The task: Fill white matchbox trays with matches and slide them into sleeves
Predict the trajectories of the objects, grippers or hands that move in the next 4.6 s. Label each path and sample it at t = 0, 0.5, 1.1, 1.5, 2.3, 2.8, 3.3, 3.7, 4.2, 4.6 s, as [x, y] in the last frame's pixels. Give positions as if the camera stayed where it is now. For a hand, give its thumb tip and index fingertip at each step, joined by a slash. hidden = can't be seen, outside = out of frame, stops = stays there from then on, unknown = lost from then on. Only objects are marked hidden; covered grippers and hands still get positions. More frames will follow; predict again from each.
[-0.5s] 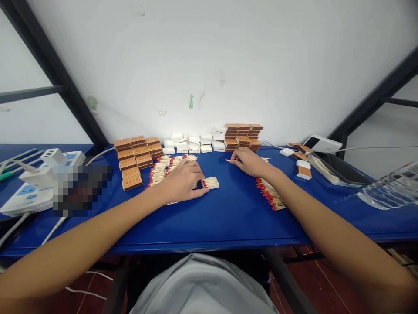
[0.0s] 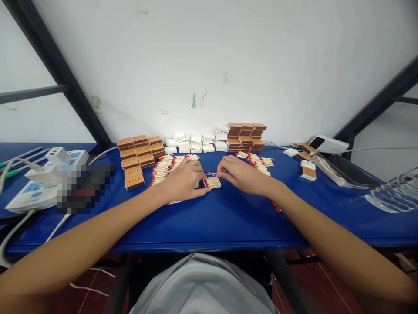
right hand: [218, 172]/[221, 177] [209, 169]/[215, 169] [212, 170]/[211, 173] [217, 172]/[217, 174] [217, 178]/[218, 181] [214, 179]/[215, 182] [212, 183]/[212, 184] [210, 183]/[214, 186] [210, 180]/[214, 182] [211, 179]/[213, 179]

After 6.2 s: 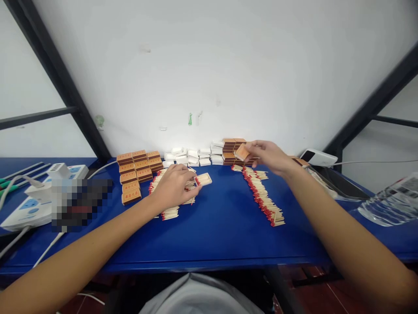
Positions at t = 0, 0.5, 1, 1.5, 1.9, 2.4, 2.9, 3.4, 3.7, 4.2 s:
orange matchbox sleeve: [243, 154] [223, 189] [229, 189] [227, 188] [220, 184] [220, 184] [218, 183] [212, 185] [208, 193] [206, 194]
left hand: [200, 186]/[196, 179] [200, 189]/[197, 184] [200, 189]/[196, 186] [200, 190]/[196, 186] [201, 190]/[197, 188] [202, 188]/[197, 187] [203, 190]/[200, 185] [207, 195]/[204, 185] [207, 206]/[204, 185] [206, 211]/[201, 184]
right hand: [241, 145]/[246, 151] [219, 196]/[226, 187] [222, 181]/[223, 180] [226, 194]/[225, 186] [219, 191]/[218, 182] [219, 191]/[218, 183] [218, 191]/[216, 180] [215, 193]/[210, 180] [211, 200]/[201, 185] [206, 201]/[196, 186]

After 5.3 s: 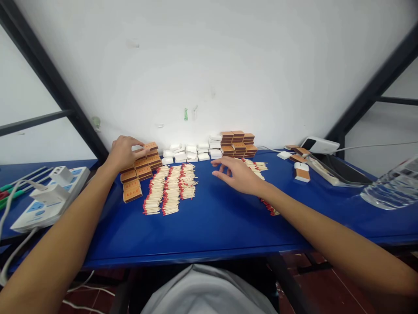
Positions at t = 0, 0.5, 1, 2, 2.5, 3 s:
left hand: [149, 149]/[145, 148] [150, 152]/[145, 150] [155, 154]/[148, 150] [156, 156]/[149, 149] [146, 158]/[141, 149] [149, 154]/[143, 148]

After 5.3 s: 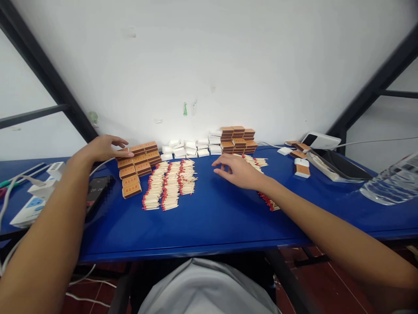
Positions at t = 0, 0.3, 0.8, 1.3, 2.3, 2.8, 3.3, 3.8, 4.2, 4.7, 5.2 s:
left hand: [135, 157]/[126, 146] [131, 161]/[126, 153] [133, 160]/[128, 153] [134, 160]/[129, 152] [132, 159]/[128, 150] [134, 159]/[128, 149] [135, 139]/[127, 131] [180, 150]/[178, 148] [182, 153]/[176, 151] [178, 154]/[177, 153] [179, 149]/[175, 150]

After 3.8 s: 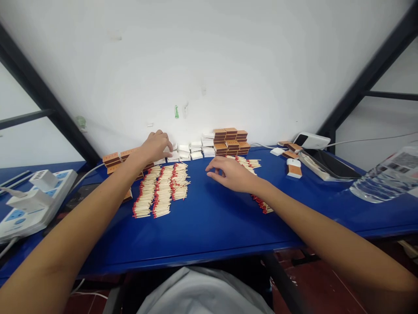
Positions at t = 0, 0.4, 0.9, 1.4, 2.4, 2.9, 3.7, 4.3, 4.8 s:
red-tipped match: hidden hidden hidden hidden hidden hidden hidden [225, 164] [205, 185]
left hand: [173, 154]/[171, 152] [175, 157]/[169, 155] [171, 158]/[169, 157] [172, 153]/[168, 155] [200, 204]/[201, 188] [201, 204]/[202, 189] [202, 205]/[199, 196] [203, 204]/[200, 195] [203, 196]/[196, 189]
right hand: [209, 174]/[207, 175] [210, 174]/[208, 175] [211, 172]/[209, 174] [212, 169]/[210, 170] [229, 160]/[230, 157] [225, 162]/[228, 163] [227, 164]/[229, 166] [227, 167]/[230, 170] [207, 183]/[210, 186]

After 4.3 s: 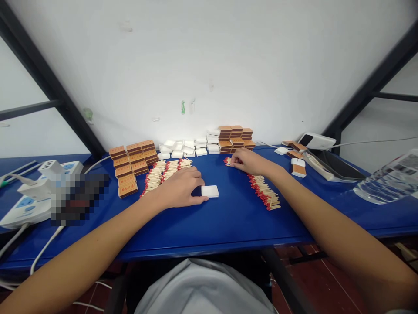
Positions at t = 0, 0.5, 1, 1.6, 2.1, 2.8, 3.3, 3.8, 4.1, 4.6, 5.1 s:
red-tipped match: [229, 160] [210, 180] hidden hidden hidden hidden hidden hidden hidden hidden hidden
red-tipped match: hidden hidden hidden hidden hidden hidden [229, 163] [212, 176] [209, 183] hidden hidden
right hand: [231, 164]/[233, 167] [213, 178]/[215, 181] [214, 178]/[216, 180] [233, 162]/[233, 165] [233, 165]/[235, 167] [231, 165]/[232, 167] [230, 164]/[233, 167] [213, 175]/[217, 177] [210, 180]/[213, 182] [219, 166]/[222, 169] [229, 164]/[231, 167]

